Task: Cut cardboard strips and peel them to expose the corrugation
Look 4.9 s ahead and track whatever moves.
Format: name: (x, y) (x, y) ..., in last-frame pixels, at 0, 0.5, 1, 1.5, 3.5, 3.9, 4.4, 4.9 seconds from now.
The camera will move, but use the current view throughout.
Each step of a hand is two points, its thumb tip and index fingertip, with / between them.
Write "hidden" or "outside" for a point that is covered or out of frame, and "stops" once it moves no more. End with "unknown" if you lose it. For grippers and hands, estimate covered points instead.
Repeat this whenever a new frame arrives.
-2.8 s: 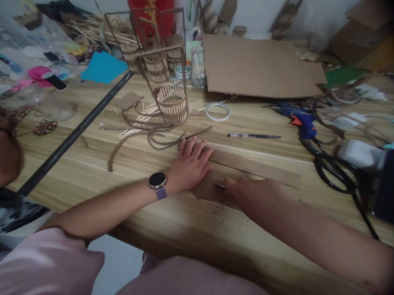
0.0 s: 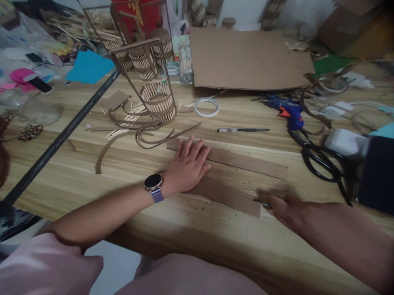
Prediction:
yellow and black utility knife: hidden hidden hidden (218, 184) (291, 182) (261, 163) (294, 180) (294, 180)
left hand: (209, 166)/(208, 148) (208, 166)/(208, 148) (209, 165)/(209, 148) (210, 166)/(209, 147) (208, 164)/(209, 147) (198, 194)/(202, 171) (196, 186)/(190, 190) (192, 192)/(187, 195)

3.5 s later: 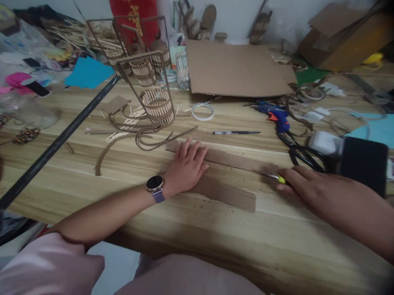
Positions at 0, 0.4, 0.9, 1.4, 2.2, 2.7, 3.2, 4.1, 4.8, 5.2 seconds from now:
yellow and black utility knife: (281, 179) (253, 162) (283, 176) (283, 176) (283, 176) (281, 172) (289, 194) (301, 194) (288, 180) (287, 180)
shorter wide cardboard strip: (212, 189) (210, 188) (213, 184) (209, 188) (215, 189) (218, 189) (218, 189) (218, 172) (210, 161) (212, 170)
left hand: (206, 165)/(206, 149) (197, 193)/(200, 171) (195, 185)/(189, 189) (191, 191)/(187, 194) (197, 194)/(210, 196) (200, 192)/(211, 195) (199, 192)/(210, 195) (193, 177)/(212, 180) (186, 166)/(206, 166) (200, 185)/(212, 176)
right hand: (275, 179)/(276, 176) (254, 179)/(248, 165) (255, 198)/(257, 204) (250, 204)/(247, 203) (248, 196)/(244, 201) (283, 180)/(279, 167) (289, 203)/(274, 187) (293, 201)/(289, 195) (282, 185)/(278, 172) (283, 186)/(274, 169)

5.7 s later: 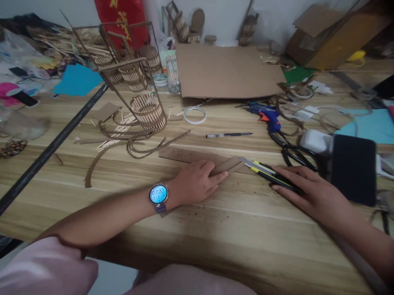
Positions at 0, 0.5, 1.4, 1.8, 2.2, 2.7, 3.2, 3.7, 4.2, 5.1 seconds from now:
yellow and black utility knife: (280, 180) (282, 181) (278, 187) (277, 191) (281, 195) (307, 211) (294, 213) (289, 211) (295, 205) (279, 193)
shorter wide cardboard strip: (217, 170) (217, 170) (223, 173) (223, 174) (223, 174) (224, 172) (224, 176) (226, 179) (225, 180) (214, 189)
left hand: (216, 185)/(223, 175) (215, 185)/(223, 174) (223, 196)/(229, 179) (223, 196)/(228, 179) (223, 196)/(228, 178) (223, 196)/(224, 177) (220, 199)/(224, 182) (218, 200)/(223, 186) (212, 199)/(218, 187) (205, 202)/(216, 196)
right hand: (277, 186)/(269, 167) (281, 187)/(272, 170) (276, 193)/(268, 175) (275, 196)/(267, 178) (280, 201)/(276, 184) (308, 215)/(296, 209) (295, 216)/(284, 221) (289, 211)/(277, 220) (289, 204)/(282, 206) (281, 202)/(264, 183)

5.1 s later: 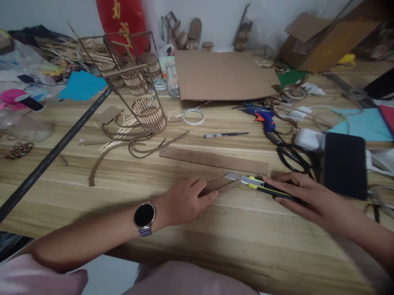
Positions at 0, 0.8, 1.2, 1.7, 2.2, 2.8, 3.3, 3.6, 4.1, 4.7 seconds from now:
yellow and black utility knife: (274, 188) (276, 208) (274, 216) (270, 207) (272, 210) (272, 213) (267, 217) (263, 217) (265, 228) (261, 236)
shorter wide cardboard strip: (213, 186) (215, 189) (215, 189) (192, 217) (199, 208) (199, 209) (198, 208) (197, 208) (196, 211) (195, 212)
left hand: (204, 199)/(214, 193) (209, 205)/(217, 198) (210, 204)/(217, 197) (218, 205)/(219, 195) (218, 207)/(239, 181) (217, 204)/(238, 179) (216, 202)/(237, 179) (216, 202)/(237, 178) (213, 213)/(233, 187) (208, 215)/(232, 187)
right hand: (277, 198)/(260, 181) (276, 216)/(263, 190) (277, 225)/(262, 200) (270, 214)/(256, 190) (270, 215)/(256, 192) (270, 218)/(258, 194) (269, 226)/(256, 201) (266, 228)/(254, 204) (267, 237)/(255, 210) (264, 247)/(252, 216)

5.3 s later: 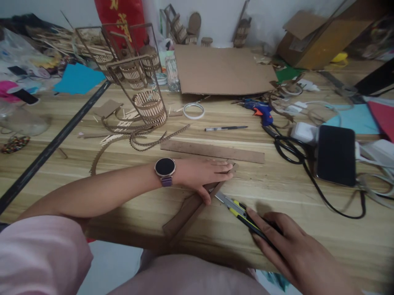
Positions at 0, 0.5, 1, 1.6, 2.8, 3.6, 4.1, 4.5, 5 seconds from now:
yellow and black utility knife: (254, 228) (245, 241) (239, 244) (236, 226) (241, 220) (236, 234) (231, 231) (232, 236) (245, 241)
shorter wide cardboard strip: (196, 201) (195, 201) (196, 200) (199, 194) (204, 182) (202, 185) (192, 195) (193, 194) (187, 192)
left hand: (209, 203)/(232, 178) (210, 202)/(232, 178) (212, 205)/(232, 178) (218, 186)/(231, 182) (219, 179)/(230, 173) (218, 181)/(229, 171) (218, 189)/(230, 173) (216, 188)/(231, 173) (211, 185)/(227, 171)
right hand: (260, 241)/(245, 212) (254, 252)/(236, 225) (250, 254)/(230, 228) (246, 234)/(230, 212) (250, 234)/(236, 209) (245, 240)/(229, 216) (240, 238)/(225, 213) (241, 245)/(224, 220) (257, 247)/(237, 224)

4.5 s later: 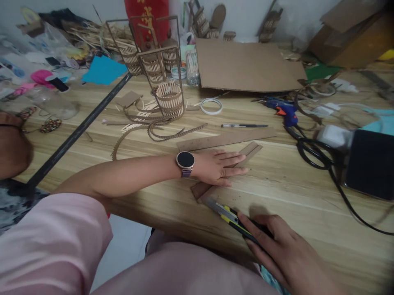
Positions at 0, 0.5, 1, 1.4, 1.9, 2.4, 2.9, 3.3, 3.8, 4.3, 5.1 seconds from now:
yellow and black utility knife: (244, 230) (257, 237) (280, 165) (267, 152) (278, 163) stops
shorter wide cardboard strip: (204, 188) (198, 185) (224, 157) (226, 153) stops
narrow cardboard strip: hidden (234, 165) (228, 164) (223, 162) (247, 157) (216, 134) (205, 132) (207, 134) (219, 131) (224, 135) (219, 145)
left hand: (228, 184)/(245, 171) (224, 180)/(241, 168) (206, 173)/(200, 173) (224, 167)/(213, 171) (234, 177)/(231, 186) (227, 165)/(221, 169) (227, 163)/(219, 167) (229, 165)/(218, 169) (227, 169)/(216, 171) (228, 167)/(216, 174) (225, 176)/(219, 176)
right hand: (252, 241)/(236, 215) (269, 246)/(249, 220) (276, 174)/(276, 158) (254, 164)/(251, 159) (248, 147)/(247, 159) (228, 169)/(230, 174) (224, 177)/(221, 180) (224, 177)/(222, 183) (227, 178)/(225, 187) (226, 179)/(220, 177) (225, 175)/(224, 184)

